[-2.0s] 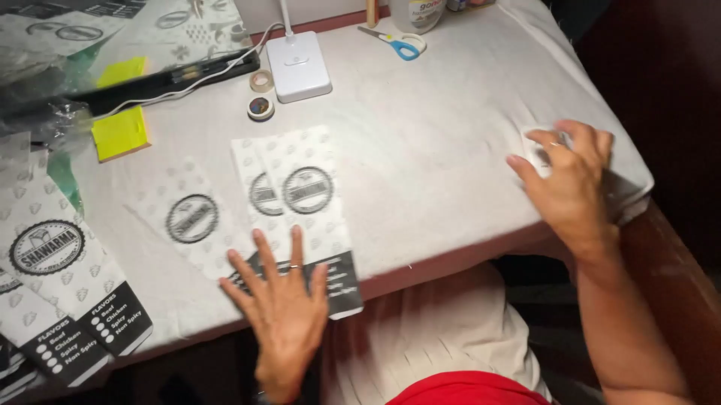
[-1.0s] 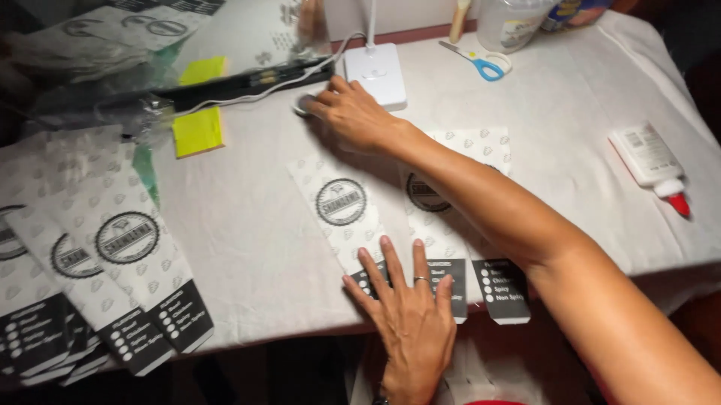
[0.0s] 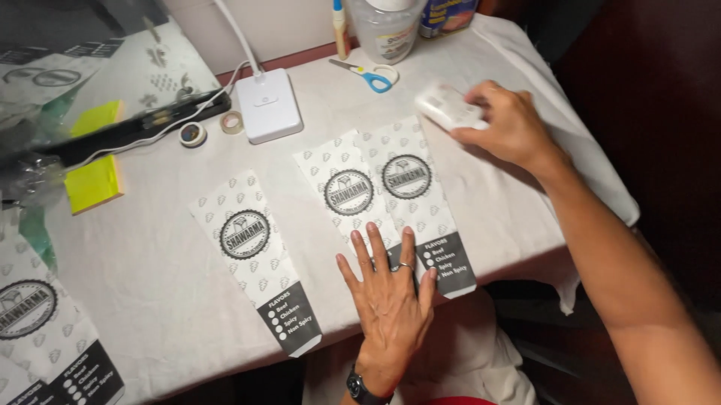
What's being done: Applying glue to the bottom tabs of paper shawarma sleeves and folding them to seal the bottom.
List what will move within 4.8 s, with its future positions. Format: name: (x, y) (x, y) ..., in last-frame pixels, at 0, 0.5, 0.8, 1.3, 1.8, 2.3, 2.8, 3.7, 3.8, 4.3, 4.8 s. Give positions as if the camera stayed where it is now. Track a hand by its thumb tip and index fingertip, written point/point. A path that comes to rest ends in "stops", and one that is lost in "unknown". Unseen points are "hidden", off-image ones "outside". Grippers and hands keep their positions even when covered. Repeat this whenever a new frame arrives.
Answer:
white glue bottle with red cap: (453, 110) (344, 97) stops
paper shawarma sleeve: (415, 199) (415, 199) (415, 199) (412, 185) (420, 187) (423, 186) (486, 162) (569, 139) stops
paper shawarma sleeve: (359, 215) (358, 213) (364, 202) (374, 211) (374, 211) (374, 211) (367, 212) (467, 172) stops
left hand: (433, 270)/(408, 226) (435, 269)/(408, 227) (434, 246)/(412, 205) (458, 288)/(454, 270) (456, 275)/(458, 274) (452, 273)/(454, 270) (412, 285)/(413, 266) (476, 277)/(483, 262) (491, 281)/(489, 265) (483, 262)/(484, 256) (484, 267)/(492, 238)
right hand: (454, 134)/(465, 104) (370, 119)/(363, 91) (484, 248)/(484, 243) (469, 277)/(467, 258) (473, 270)/(474, 261) (486, 255)/(474, 257) (530, 235)/(516, 227) (500, 267)/(502, 254) (503, 268)/(504, 253) (504, 257)/(510, 256) (603, 219)/(593, 203)

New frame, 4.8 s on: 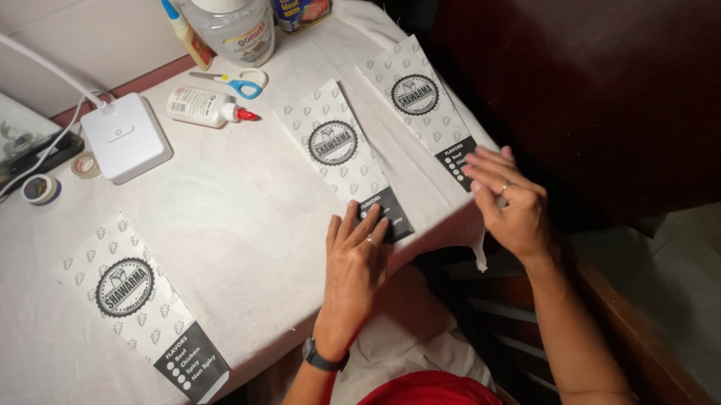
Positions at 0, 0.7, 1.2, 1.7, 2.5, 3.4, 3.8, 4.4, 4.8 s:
paper shawarma sleeve: (426, 113) (432, 108) (419, 117) (414, 121) (414, 121) (414, 121) (423, 118) (432, 113) (433, 112)
paper shawarma sleeve: (346, 164) (395, 132) (381, 139) (381, 139) (381, 139) (381, 139) (389, 136) (395, 131) (395, 132)
paper shawarma sleeve: (141, 306) (141, 306) (137, 309) (294, 195) (290, 198) (295, 193) (315, 183) (361, 149) (362, 151)
left hand: (387, 249)/(387, 220) (437, 210)/(440, 188) (211, 357)/(189, 333) (344, 247)/(329, 226) (349, 283)/(340, 273) (339, 273)/(339, 263) (358, 266)/(356, 242) (413, 215)/(404, 197) (418, 211)/(408, 197)
right hand: (474, 180)/(462, 168) (485, 172)/(476, 160) (454, 181)/(454, 168) (375, 241)/(363, 233) (353, 280)/(351, 274) (357, 261)/(354, 259) (432, 207)/(421, 200) (435, 206)/(432, 193) (435, 207)/(433, 193)

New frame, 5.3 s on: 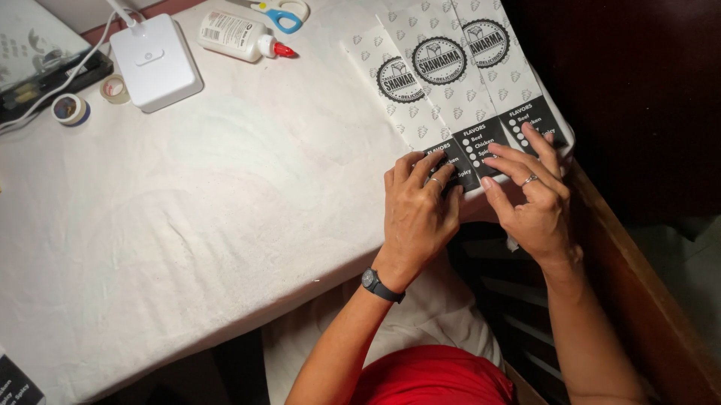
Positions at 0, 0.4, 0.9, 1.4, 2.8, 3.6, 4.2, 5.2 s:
paper shawarma sleeve: hidden hidden hidden outside (272, 176) (287, 166) (302, 161) (373, 127)
paper shawarma sleeve: hidden hidden hidden hidden (224, 184) (207, 188) stops
left hand: (456, 190)/(452, 168) (454, 195)/(452, 167) (454, 196)/(453, 164) (402, 214)/(384, 182) (298, 256)/(295, 235) (350, 258)/(347, 253) (348, 253)/(349, 230) (308, 250)/(300, 232)
right hand: (481, 177)/(485, 160) (487, 175)/(492, 159) (470, 178)/(471, 163) (465, 176)/(459, 172) (352, 275)/(340, 248) (364, 250)/(363, 246) (395, 220)/(385, 221) (447, 198)/(438, 195)

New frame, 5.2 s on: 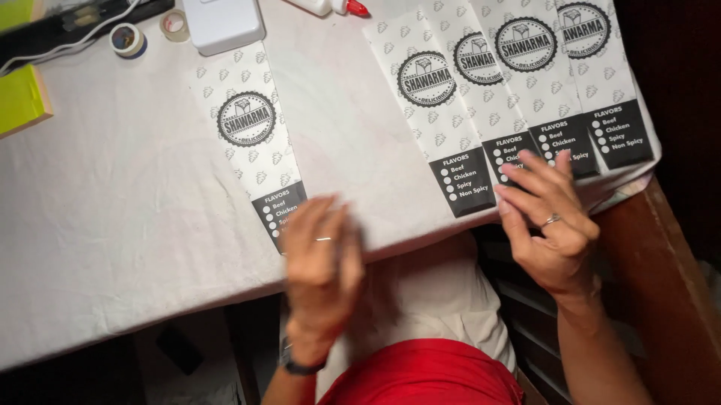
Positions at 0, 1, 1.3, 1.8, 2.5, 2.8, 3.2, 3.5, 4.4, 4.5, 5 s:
paper shawarma sleeve: (256, 144) (333, 136) (334, 137) (336, 133) (385, 118) stops
left hand: (349, 224)/(345, 205) (370, 252)/(366, 241) (363, 237)/(365, 236) (359, 242)/(372, 218) (406, 227)/(412, 203) (407, 227)/(416, 206) (73, 263)/(42, 244) outside (304, 242)/(303, 218) (294, 252)/(293, 240) (341, 261)/(336, 246)
right hand: (505, 194)/(496, 189) (390, 246)/(386, 235) (386, 232)/(391, 233) (459, 205)/(447, 200) (464, 202)/(461, 189) (468, 202)/(462, 188) (492, 195)/(490, 187) (492, 199)/(491, 191) (396, 232)/(388, 223) (375, 250)/(366, 240) (356, 259)/(349, 243)

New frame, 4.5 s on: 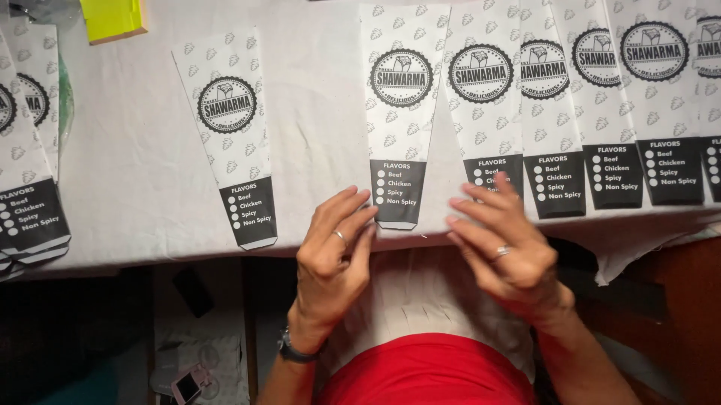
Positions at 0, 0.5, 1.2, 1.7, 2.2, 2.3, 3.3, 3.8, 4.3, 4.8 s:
paper shawarma sleeve: (400, 107) (402, 114) (402, 114) (433, 112) (442, 110) (442, 110) (437, 109) stops
paper shawarma sleeve: (233, 132) (233, 132) (233, 132) (233, 132) (233, 132) (233, 132) (381, 113) (380, 113) (380, 114) (372, 122)
left hand: (369, 222)/(374, 209) (413, 241)/(413, 225) (391, 222)/(409, 208) (427, 231)/(445, 203) (429, 229)/(431, 207) (313, 219)/(321, 189) (406, 202)/(400, 180) (399, 241)/(398, 228) (392, 225)/(394, 219) (362, 231)/(375, 219)
right hand: (453, 237)/(450, 225) (430, 242)/(428, 225) (459, 223)/(437, 220) (497, 215)/(500, 201) (491, 217)/(489, 202) (468, 220)/(467, 205) (455, 217)/(452, 208) (420, 243)/(421, 226) (412, 223)/(417, 228) (411, 221)/(408, 228)

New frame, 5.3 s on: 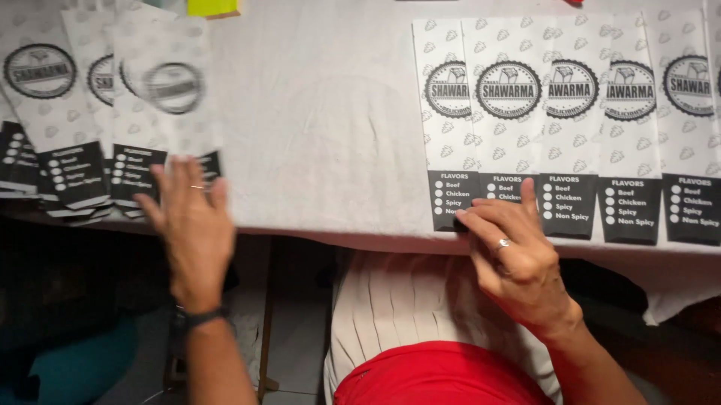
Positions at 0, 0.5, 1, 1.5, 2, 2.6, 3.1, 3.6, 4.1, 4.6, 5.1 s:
paper shawarma sleeve: (180, 115) (400, 106) (402, 110) (406, 110) (408, 109) (399, 112) (397, 116) (391, 118) (396, 116) stops
paper shawarma sleeve: (133, 113) (133, 113) (133, 113) (133, 113) (133, 113) (133, 113) (133, 113) (133, 113) (330, 113) (351, 111) (347, 112)
left hand: (220, 183)/(192, 161) (436, 193)/(394, 155) (409, 205)/(403, 168) (419, 204)/(414, 171) (398, 225)/(399, 213) (394, 227)/(396, 221) (386, 213)/(394, 207) (218, 172)/(228, 154) (344, 191)/(329, 155) (363, 193)/(356, 160) (344, 228)/(345, 210)
right hand: (476, 233)/(461, 216) (470, 233)/(459, 217) (470, 233)/(456, 215) (511, 224)/(508, 209) (460, 236)/(457, 221) (415, 229)/(417, 223) (422, 221)/(420, 218) (419, 222)/(416, 221) (427, 225)/(411, 218) (427, 225)/(406, 210) (363, 228)/(361, 219)

